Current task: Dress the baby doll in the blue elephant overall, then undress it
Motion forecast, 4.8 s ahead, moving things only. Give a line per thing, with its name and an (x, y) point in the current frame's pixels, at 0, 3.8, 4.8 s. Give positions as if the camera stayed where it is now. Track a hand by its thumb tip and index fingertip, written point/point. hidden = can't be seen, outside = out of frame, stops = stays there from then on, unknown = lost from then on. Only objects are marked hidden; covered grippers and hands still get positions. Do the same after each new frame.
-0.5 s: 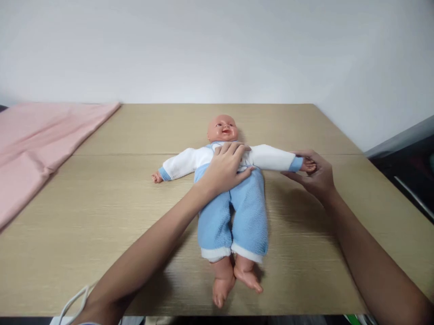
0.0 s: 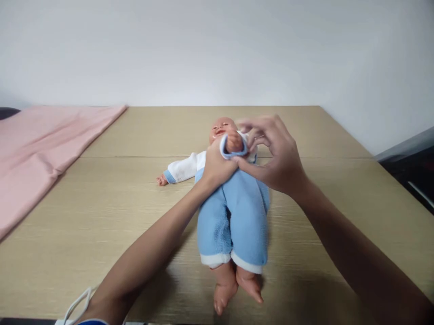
blue elephant overall: (233, 209) (170, 205) (167, 208)
right hand: (239, 157)/(241, 130) (195, 166)/(205, 167) (194, 175)/(203, 172)

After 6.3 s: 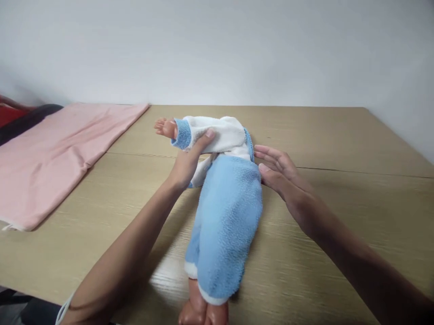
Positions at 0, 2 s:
baby doll in white clothes: (229, 176) (259, 204)
blue elephant overall: (227, 217) (260, 227)
left hand: (212, 130)/(215, 124) (232, 177)/(222, 178)

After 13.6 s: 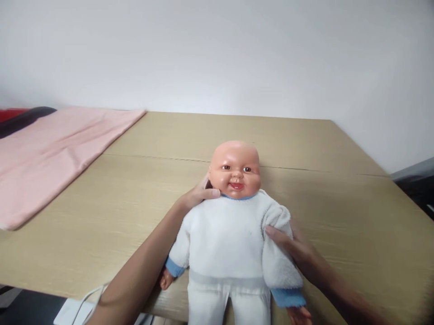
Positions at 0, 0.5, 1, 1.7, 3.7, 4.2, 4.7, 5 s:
baby doll in white clothes: (229, 257) (231, 209) (231, 188) (229, 182) (230, 193) stops
left hand: (218, 191)/(229, 171) (224, 151)/(235, 149) (227, 139)/(231, 139) (225, 135)/(223, 131) outside/(224, 295) outside/(222, 316) outside outside
right hand: (265, 220)/(257, 199) (253, 177)/(250, 177) (253, 166)/(249, 169) (255, 161)/(256, 159) unknown

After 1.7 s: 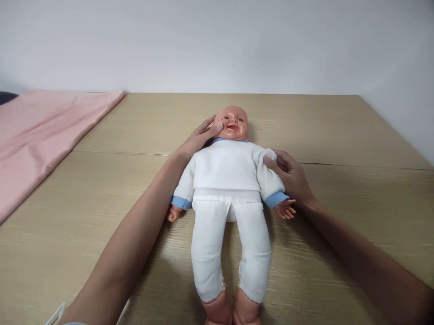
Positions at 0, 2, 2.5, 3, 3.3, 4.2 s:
baby doll in white clothes: (229, 190) (230, 235) stops
left hand: (222, 122)/(221, 115) outside/(225, 303) outside unknown

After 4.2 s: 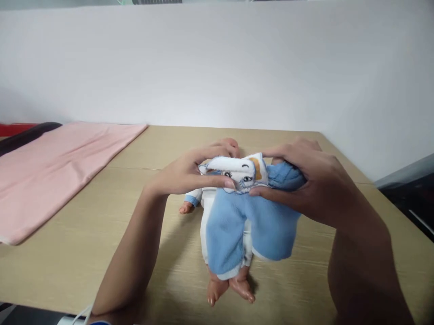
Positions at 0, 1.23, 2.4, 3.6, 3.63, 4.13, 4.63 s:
blue elephant overall: (250, 209) (232, 201) (237, 188) (231, 194) (231, 194) (243, 184) (248, 184)
left hand: (240, 188)/(236, 175) (233, 192)/(227, 179) (222, 158)/(204, 169) unknown
right hand: (249, 191)/(254, 162) (256, 207)/(267, 187) (254, 186)/(250, 188) (252, 159)/(230, 160) (252, 159)/(230, 160) (262, 201)/(234, 184) (253, 166)/(233, 167)

